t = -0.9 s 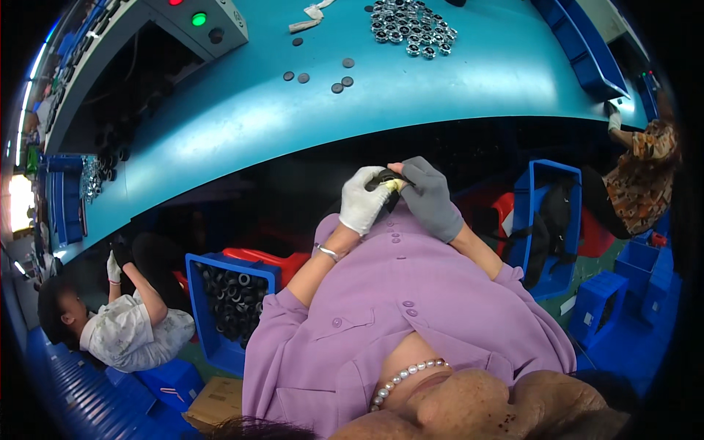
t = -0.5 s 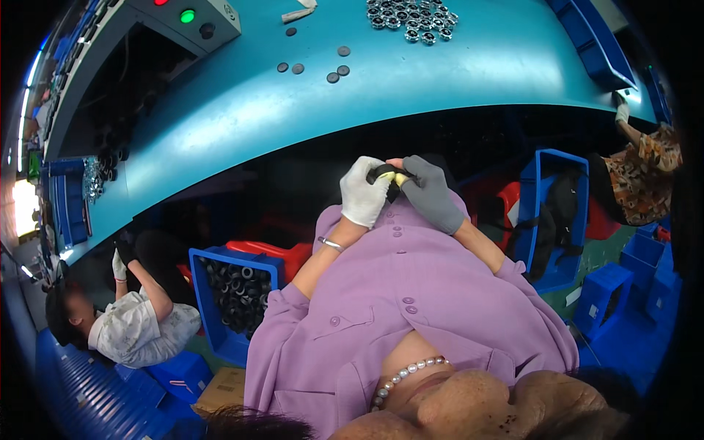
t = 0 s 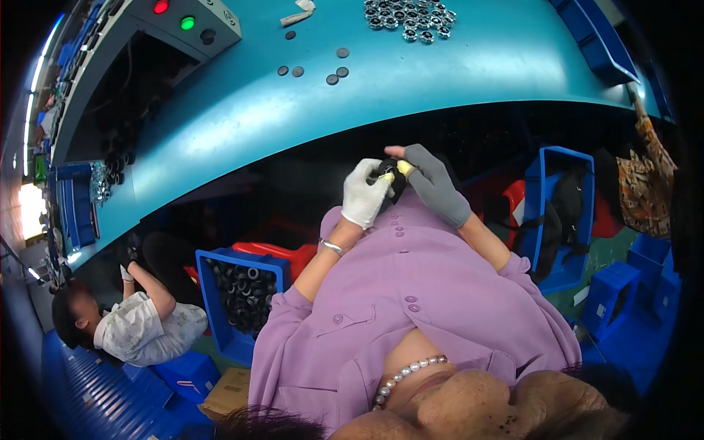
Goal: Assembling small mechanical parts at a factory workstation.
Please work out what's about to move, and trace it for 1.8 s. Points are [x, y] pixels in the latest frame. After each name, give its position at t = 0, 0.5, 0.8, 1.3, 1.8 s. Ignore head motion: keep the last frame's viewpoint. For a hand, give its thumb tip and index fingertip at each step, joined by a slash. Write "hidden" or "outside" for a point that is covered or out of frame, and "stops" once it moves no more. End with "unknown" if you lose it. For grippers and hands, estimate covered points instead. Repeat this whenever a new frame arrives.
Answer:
black plastic ring part: [388, 169] [385, 173] [385, 176] [429, 151] [399, 170]
left hand: [389, 175]/[387, 168] [387, 178]/[383, 168] [385, 179]/[382, 166] [372, 163]/[382, 159] [383, 169]/[390, 157]
right hand: [407, 167]/[393, 150] [402, 175]/[391, 164] [403, 177]/[389, 163] [442, 150]/[436, 143] [406, 182]/[399, 158]

